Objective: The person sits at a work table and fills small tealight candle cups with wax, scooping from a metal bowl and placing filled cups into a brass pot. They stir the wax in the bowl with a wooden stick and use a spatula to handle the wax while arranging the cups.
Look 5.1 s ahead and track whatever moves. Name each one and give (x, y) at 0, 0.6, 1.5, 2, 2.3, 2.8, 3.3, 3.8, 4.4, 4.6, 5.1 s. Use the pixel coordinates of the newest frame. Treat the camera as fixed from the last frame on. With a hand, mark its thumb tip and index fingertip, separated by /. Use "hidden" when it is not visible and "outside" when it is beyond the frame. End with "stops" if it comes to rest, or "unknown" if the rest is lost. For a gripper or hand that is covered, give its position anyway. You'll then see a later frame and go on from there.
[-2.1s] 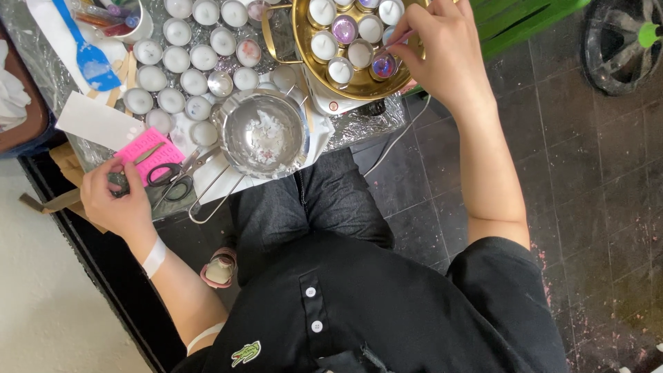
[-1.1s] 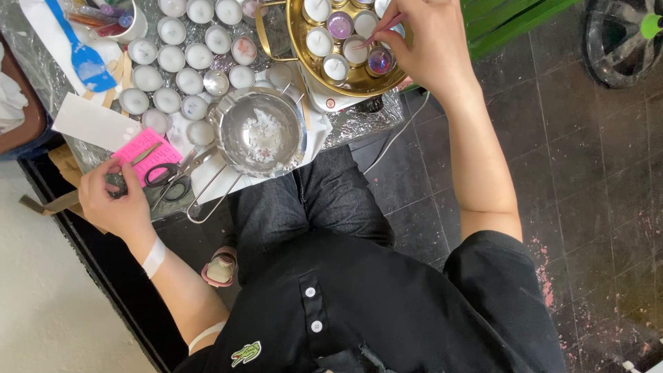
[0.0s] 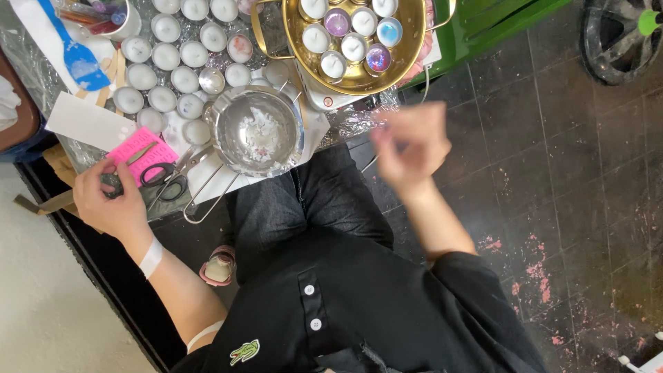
pink tweezers: (381, 133) (283, 202) (284, 205) (278, 211) (271, 212) (253, 204) (251, 194) (260, 180) (172, 188) (112, 181) (106, 177)
left hand: (125, 173)/(116, 165) (27, 189)/(33, 184) (266, 217)/(260, 203) (253, 219)/(250, 207) (247, 218)/(242, 207) (227, 210)/(221, 198) (218, 200)/(212, 188) (234, 192)/(234, 181) (164, 207)/(156, 201) (110, 208)/(104, 205) (104, 186)/(101, 186)
right hand: (379, 125)/(394, 127) (281, 204)/(291, 179) (280, 214)/(289, 200) (282, 218)/(282, 204) (282, 217)/(280, 206) (281, 203)/(271, 195) (281, 195)/(271, 187) (274, 177)/(265, 170) (213, 183)/(201, 168) (149, 148)/(129, 145) (124, 156)/(122, 151)

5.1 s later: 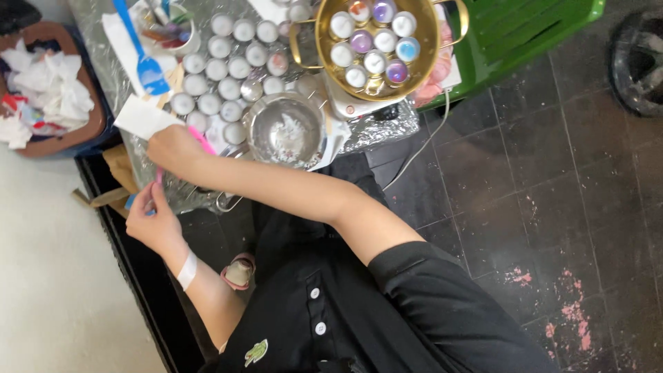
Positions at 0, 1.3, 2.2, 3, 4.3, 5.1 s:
pink tweezers: (159, 176) (172, 150) stops
metal tweezers: hidden (383, 84) (380, 87) (382, 85) (424, 118) (465, 129)
white tealight candle: (355, 77) (364, 84) (366, 83) stops
right hand: (173, 160)/(173, 155) (383, 87)/(392, 75) (379, 87)/(386, 81) (385, 84)/(390, 83) (430, 119)/(446, 113) (460, 128)/(468, 124)

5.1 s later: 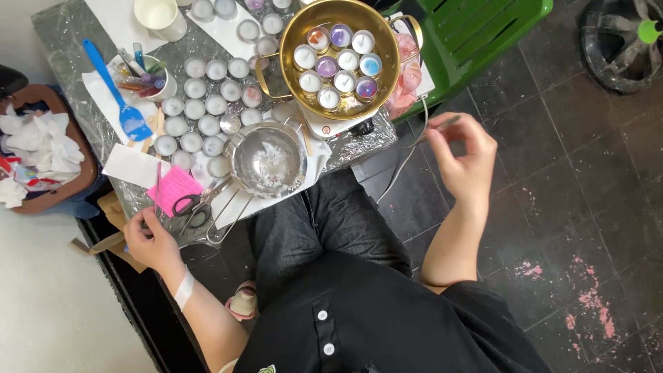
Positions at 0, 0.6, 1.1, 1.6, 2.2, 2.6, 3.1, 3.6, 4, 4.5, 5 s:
metal tweezers: (435, 131) (399, 71) (399, 67) (396, 67) (390, 76) (415, 72) (420, 94) (466, 102) (466, 104) (463, 106) (455, 106)
right hand: (428, 131)/(435, 126) (389, 75)/(393, 65) (389, 71)/(395, 64) (388, 70)/(393, 65) (382, 78)/(388, 71) (412, 74)/(416, 66) (418, 95)/(424, 89) (470, 99)/(477, 99) (473, 101)/(478, 100) (468, 102)/(475, 101) (458, 103)/(464, 102)

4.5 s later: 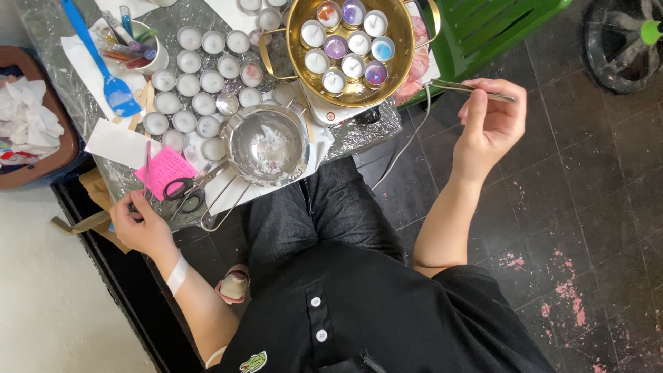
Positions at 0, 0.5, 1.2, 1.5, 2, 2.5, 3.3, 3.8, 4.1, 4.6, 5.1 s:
metal tweezers: (473, 91) (464, 91) (457, 93) (451, 100) (390, 171) (415, 90) (400, 80) (400, 84) (394, 71) (377, 59) (421, 79)
left hand: (135, 192)/(140, 197) (135, 191)/(140, 195) (143, 188)/(139, 194) (140, 188)/(137, 192) (137, 189)/(136, 194) (141, 189)/(138, 194) (187, 143)/(168, 130) (233, 149)/(216, 132) (206, 157)/(189, 142) (202, 169)/(190, 157) (197, 173)/(188, 161)
right hand: (478, 88)/(486, 86) (468, 88)/(474, 87) (460, 90)/(466, 88) (457, 93)/(462, 91) (383, 178)/(390, 176) (402, 91)/(407, 86) (389, 78)/(393, 69) (399, 84)/(402, 77) (388, 72)/(392, 64) (379, 58)/(385, 47) (422, 78)/(428, 72)

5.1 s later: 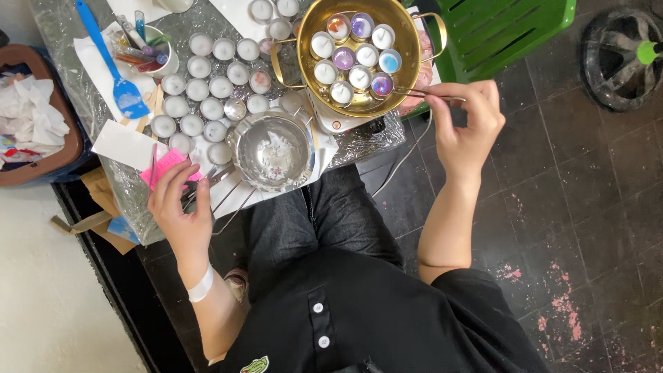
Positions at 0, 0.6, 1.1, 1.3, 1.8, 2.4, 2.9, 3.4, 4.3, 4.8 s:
metal tweezers: (427, 94) (414, 94) (419, 94) (410, 81) (372, 83) (395, 69) (395, 67) (366, 68) (335, 67) (329, 74)
left hand: (205, 179)/(197, 168) (228, 167)/(219, 154) (265, 169)/(255, 154) (350, 180)/(347, 162) (385, 184)/(384, 171) (371, 135)/(378, 128) (365, 124)/(378, 120) (366, 123)/(380, 122) (375, 134)/(383, 127) (350, 174)/(358, 160)
right hand: (427, 93)/(434, 88) (426, 91)/(432, 86) (428, 87)/(431, 85) (411, 79)/(416, 74) (369, 89)/(376, 75) (395, 71)/(404, 62) (395, 69)/(401, 59) (368, 72)/(375, 62) (339, 69)/(338, 59) (335, 73)/(335, 65)

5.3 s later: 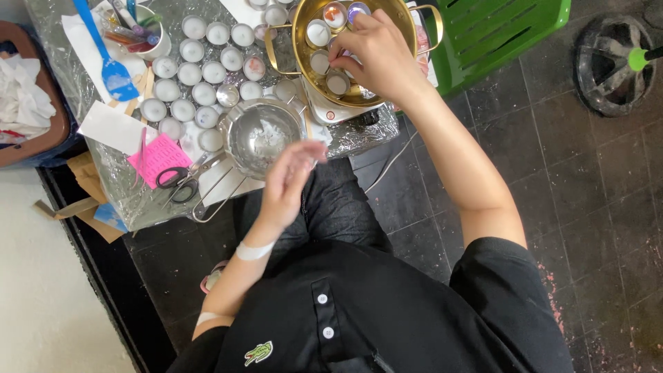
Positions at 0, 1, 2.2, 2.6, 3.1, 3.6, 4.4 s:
left hand: (309, 162)/(320, 144) (245, 125)/(248, 112) (252, 122)/(252, 110) (249, 123)/(249, 111) (246, 122)/(247, 112) (245, 123)/(245, 112) (219, 127)/(222, 116)
right hand: (335, 65)/(336, 57) (338, 60)/(339, 55) (337, 60)/(342, 59) (341, 63)/(345, 64) (351, 61)/(352, 63) stops

